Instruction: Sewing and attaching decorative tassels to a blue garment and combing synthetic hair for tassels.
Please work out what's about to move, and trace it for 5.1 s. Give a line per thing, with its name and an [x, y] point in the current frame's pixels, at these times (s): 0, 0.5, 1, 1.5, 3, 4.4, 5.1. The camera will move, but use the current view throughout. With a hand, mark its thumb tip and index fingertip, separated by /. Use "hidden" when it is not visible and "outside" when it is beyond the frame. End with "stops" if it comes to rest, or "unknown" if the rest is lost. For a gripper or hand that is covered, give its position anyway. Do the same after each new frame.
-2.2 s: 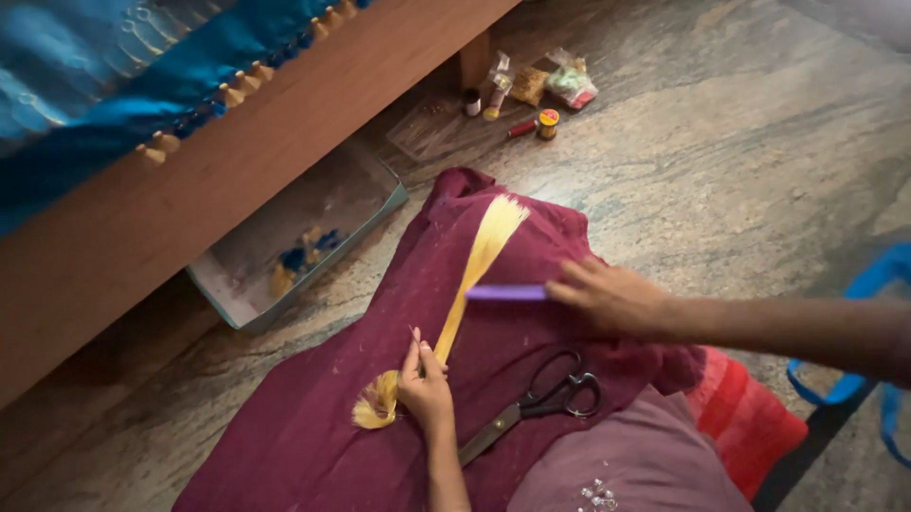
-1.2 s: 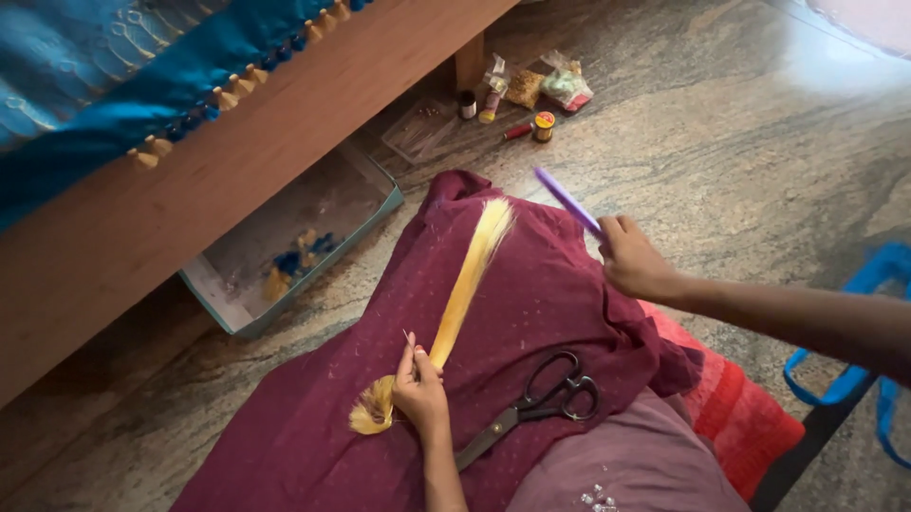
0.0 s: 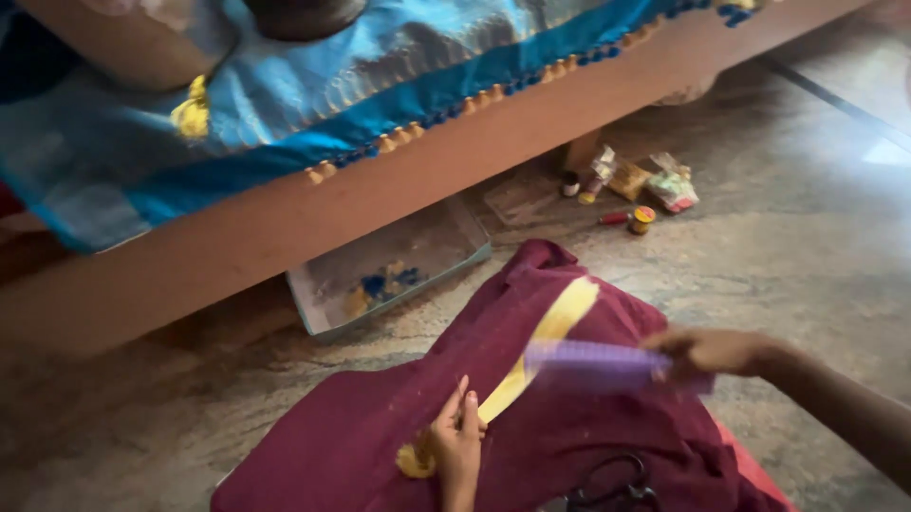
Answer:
purple comb: [615, 366] [518, 419] stops
long bundle of yellow tassel threads: [538, 350] [503, 340] [430, 282] [394, 291] [408, 293] hidden [374, 299]
left hand: [469, 398]/[464, 381] [444, 337]/[455, 332] [330, 220]/[330, 215] [335, 228]/[339, 229] [293, 227]/[319, 210] [304, 227]/[319, 238] [310, 232]/[318, 251]
right hand: [657, 374]/[637, 368] [440, 326]/[432, 325] [380, 211]/[373, 203] [366, 217]/[363, 219] [398, 253]/[399, 244] [346, 248]/[347, 248] [344, 248]/[344, 247]

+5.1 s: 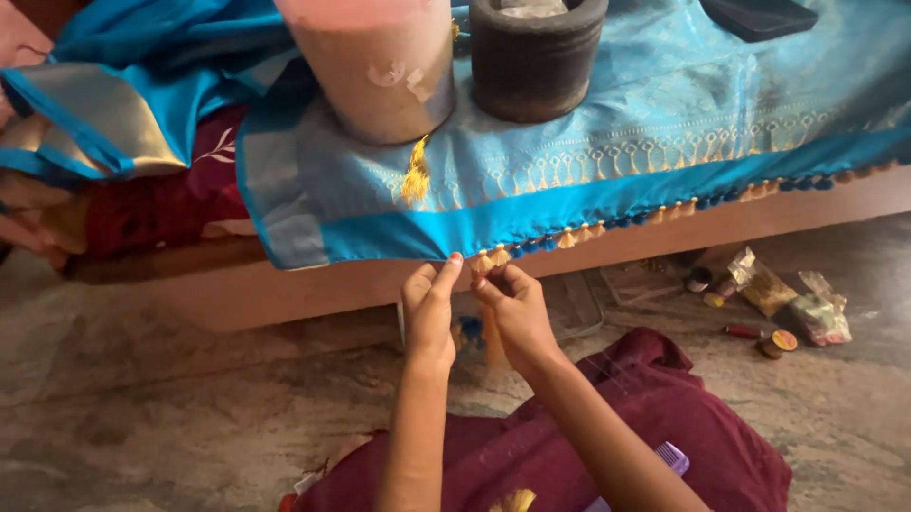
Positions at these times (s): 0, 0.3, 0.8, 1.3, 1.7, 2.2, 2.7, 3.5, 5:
long bundle of yellow tassel threads: [492, 338] [496, 343] [489, 338] [499, 347] [494, 342] [491, 336] [505, 353] [499, 339] [486, 335]
left hand: [453, 259]/[455, 279] [454, 259]/[457, 278] [456, 256]/[462, 267] [455, 254]/[456, 276] [456, 256]/[459, 274] [454, 255]/[452, 278] [448, 237]/[462, 259] [470, 244]/[489, 263] [461, 259]/[476, 249]
right hand: [477, 280]/[475, 278] [474, 279]/[471, 278] [472, 278]/[466, 274] [477, 286]/[476, 280] [475, 283]/[473, 280] [472, 284]/[469, 281] [467, 260]/[462, 250] [497, 263]/[487, 264] [473, 218]/[468, 218]

